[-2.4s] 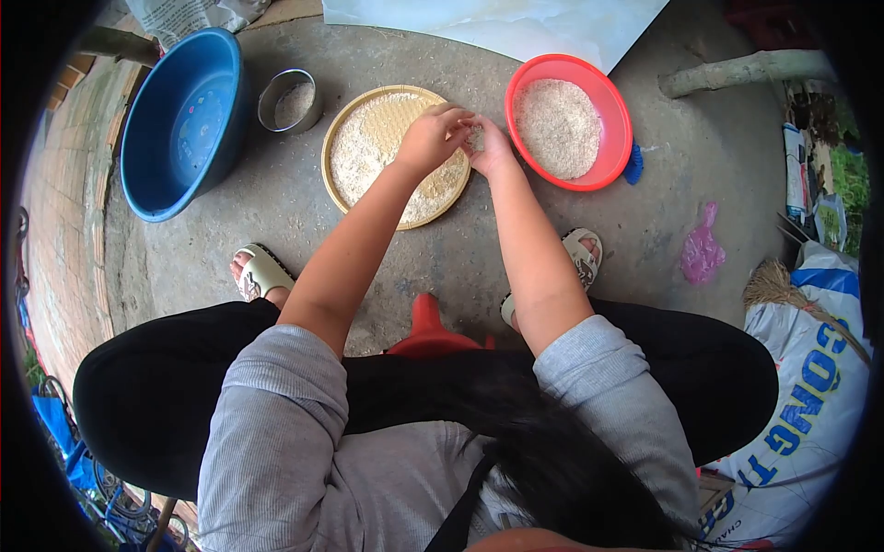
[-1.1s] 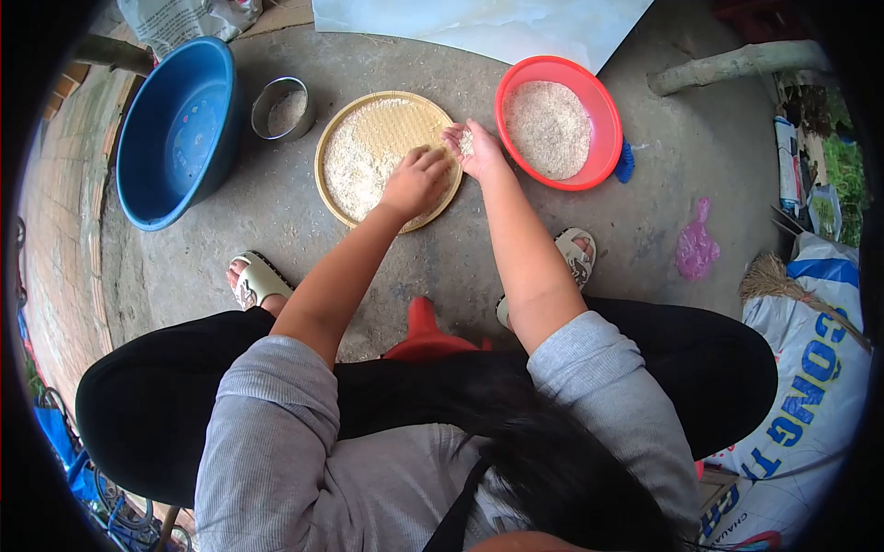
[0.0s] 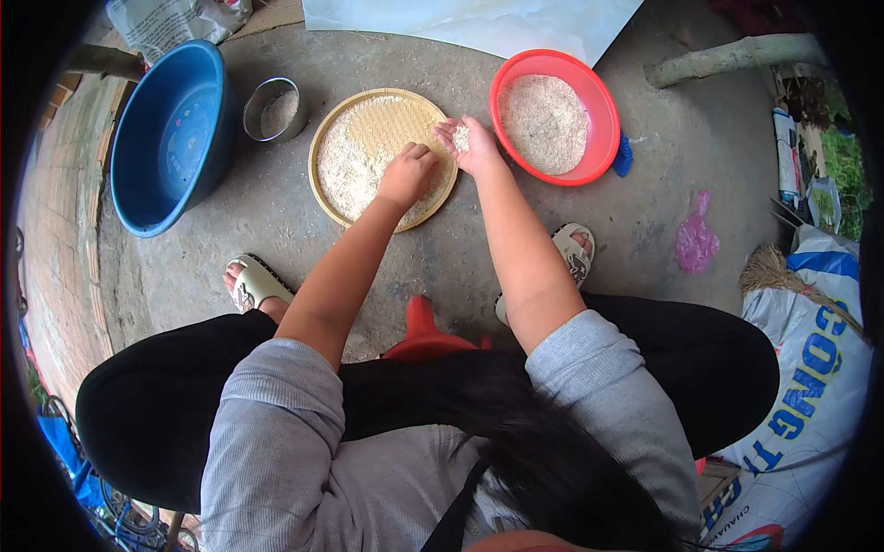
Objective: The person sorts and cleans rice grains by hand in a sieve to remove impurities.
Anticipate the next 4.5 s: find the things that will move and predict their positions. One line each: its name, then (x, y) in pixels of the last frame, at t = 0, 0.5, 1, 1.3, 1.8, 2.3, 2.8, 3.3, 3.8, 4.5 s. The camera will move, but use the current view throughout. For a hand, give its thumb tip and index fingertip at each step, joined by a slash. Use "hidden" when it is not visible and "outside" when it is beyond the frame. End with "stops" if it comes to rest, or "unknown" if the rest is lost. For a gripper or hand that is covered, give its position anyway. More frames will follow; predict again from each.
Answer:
left hand: (433, 170)/(434, 161) (427, 120)/(422, 103) (429, 156)/(433, 147) (432, 116)/(436, 108) (382, 95)/(403, 87) (323, 109)/(331, 122) (322, 113)/(330, 129) (364, 118)/(377, 123) (337, 115)/(340, 129) (371, 115)/(376, 121)
right hand: (466, 116)/(446, 121) (464, 115)/(448, 122) (468, 117)/(449, 122) (463, 115)/(447, 121) (389, 94)/(389, 105) (409, 137)/(409, 130) (409, 195)/(400, 179) (399, 140)/(398, 136) (392, 202)/(385, 198) (373, 142)/(369, 128)

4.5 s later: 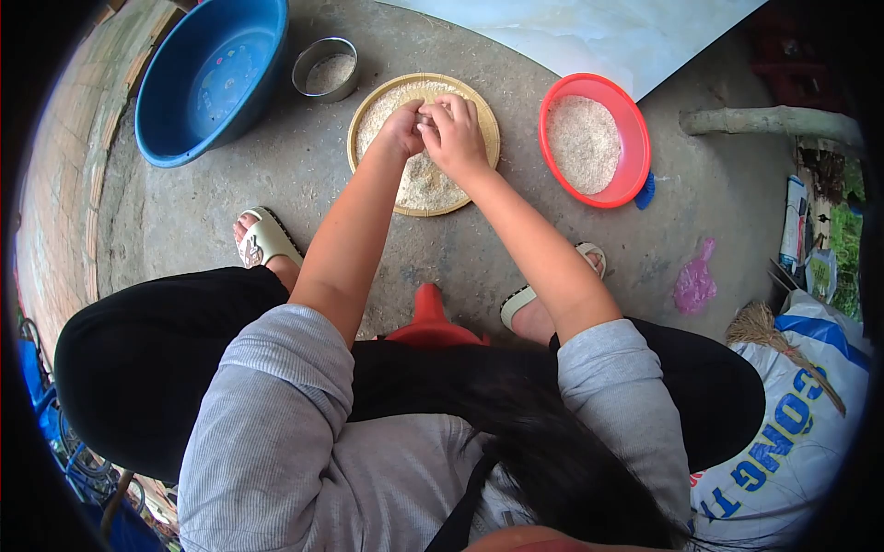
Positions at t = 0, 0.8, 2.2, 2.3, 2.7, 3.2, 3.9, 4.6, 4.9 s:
left hand: (424, 96)/(429, 103) (397, 98)/(397, 110) (393, 78)/(387, 93) (391, 78)/(385, 94) (391, 92)/(397, 101) (420, 80)/(417, 98) (471, 75)/(463, 102) (490, 94)/(489, 115) (492, 106)/(496, 111)
right hand: (429, 122)/(429, 107) (425, 135)/(418, 130) (405, 186)/(404, 178) (408, 191)/(408, 186) (430, 124)/(428, 120) (465, 106)/(440, 109) (449, 118)/(439, 114) (470, 104)/(457, 100) (474, 106)/(465, 101)

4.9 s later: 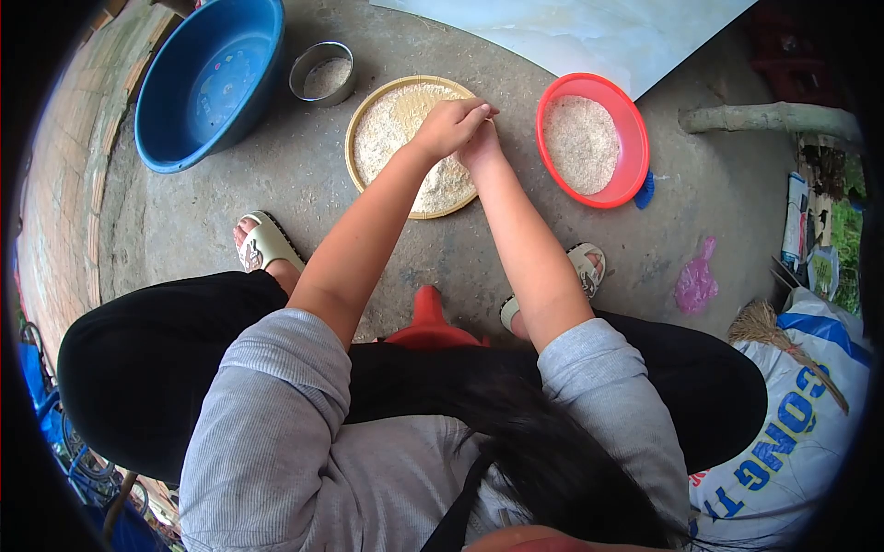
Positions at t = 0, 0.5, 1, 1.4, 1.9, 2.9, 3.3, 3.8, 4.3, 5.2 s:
small metal bowl: (322, 75) (320, 72) (328, 71) (450, 70) (489, 117) (398, 55) (325, 71) (317, 77) stops
left hand: (488, 107)/(491, 113) (342, 79)/(360, 89) (329, 90)/(343, 100) (423, 77)/(414, 98) (463, 116)/(451, 133) (376, 74)/(379, 91) (318, 89)/(324, 98) (314, 94)/(320, 102) (383, 97)/(388, 114) (377, 105)/(391, 104)
right hand: (471, 107)/(461, 102) (477, 113)/(464, 110) (470, 104)/(461, 107) (503, 27)/(495, 52) (475, 100)/(480, 112) (505, 67)/(494, 68) (473, 117)/(469, 116) (465, 123)/(460, 120) (432, 155)/(430, 152) (422, 139)/(417, 125)

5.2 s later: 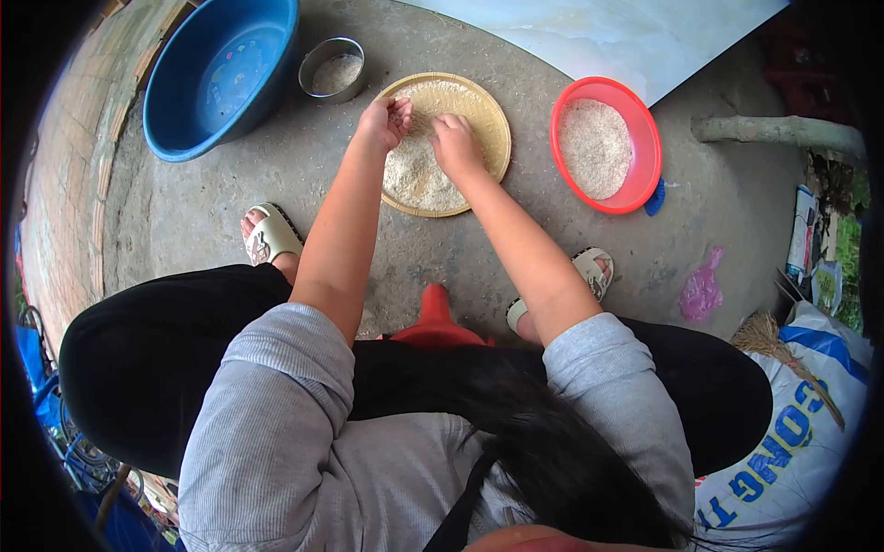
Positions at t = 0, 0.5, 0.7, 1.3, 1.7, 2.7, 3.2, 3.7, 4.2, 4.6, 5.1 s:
left hand: (391, 100)/(406, 100) (408, 101)/(423, 105) (417, 95)/(431, 99) (393, 93)/(405, 97) (422, 98)/(435, 104) (426, 97)/(435, 103) (418, 100)/(426, 105) (441, 93)/(450, 99) (469, 105)/(471, 119) (464, 107)/(463, 111) (435, 148)/(441, 137)
right hand: (436, 136)/(432, 122) (443, 118)/(439, 112) (446, 102)/(441, 91) (445, 156)/(431, 148) (441, 110)/(433, 103) (451, 114)/(452, 102) (445, 163)/(439, 157) (442, 114)/(435, 103) (473, 118)/(455, 116) (472, 121)/(459, 121) (479, 119)/(463, 122)

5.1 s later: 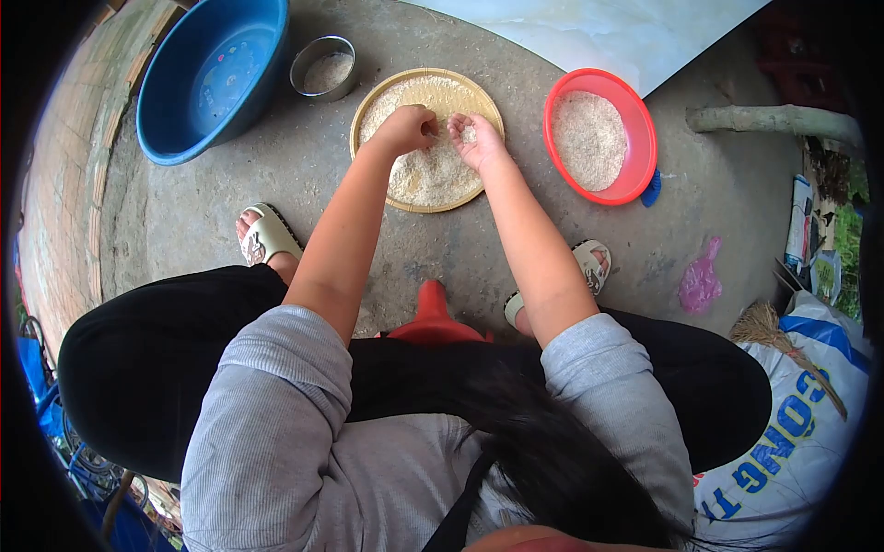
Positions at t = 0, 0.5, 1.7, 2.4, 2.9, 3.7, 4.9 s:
round woven bamboo sieve with rice: (427, 141) (427, 141) (427, 141) (427, 141) (427, 141) (427, 141) (492, 20)
small metal bowl: (323, 69) (323, 69) (323, 69) (333, 66) (503, 75) (392, 76) (297, 50)
left hand: (428, 143)/(434, 132) (435, 131)/(434, 120) (450, 108)/(450, 109) (325, 91)/(337, 105) (464, 70)/(448, 89) (362, 84)/(355, 94) outside
right hand: (471, 114)/(455, 117) (472, 113)/(451, 117) (472, 112)/(456, 117) (472, 100)/(477, 117) (505, 59)/(492, 51) (483, 137)/(480, 129) (595, 10)/(599, 19)

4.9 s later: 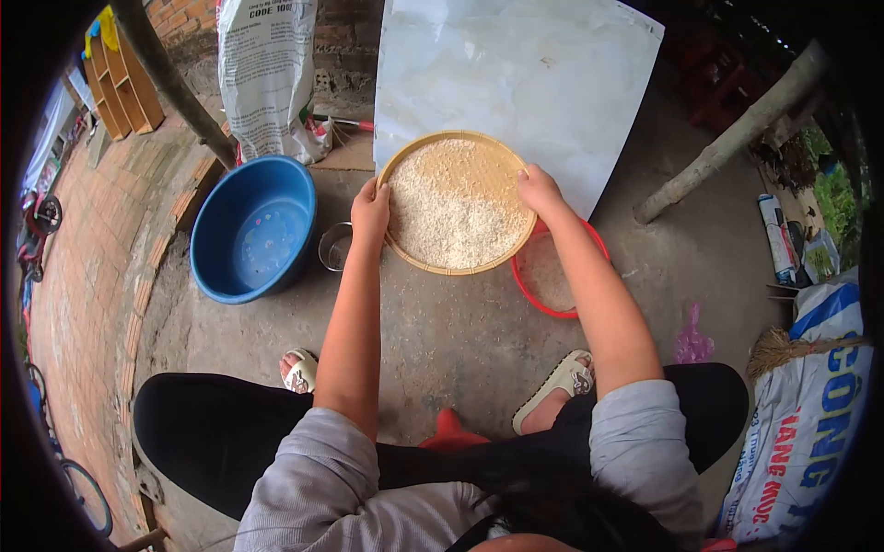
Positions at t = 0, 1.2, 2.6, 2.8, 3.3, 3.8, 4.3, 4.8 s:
round woven bamboo sieve with rice: (456, 203) (446, 205) (467, 214) (471, 205) (491, 208) (459, 198) (488, 199) (488, 212)
left hand: (386, 186)/(387, 178) (380, 155)/(390, 157) (415, 180)/(407, 186) (409, 171)/(403, 182) (442, 189)/(418, 194) (414, 170)/(405, 181) (414, 153)/(415, 171) (412, 167)/(411, 181)
right hand: (521, 172)/(528, 176) (533, 199)/(531, 200) (534, 206)/(531, 212) (531, 193)/(528, 197) (531, 195)/(555, 187) (513, 214)/(540, 175) (565, 160)/(549, 168) (554, 183)/(546, 187)

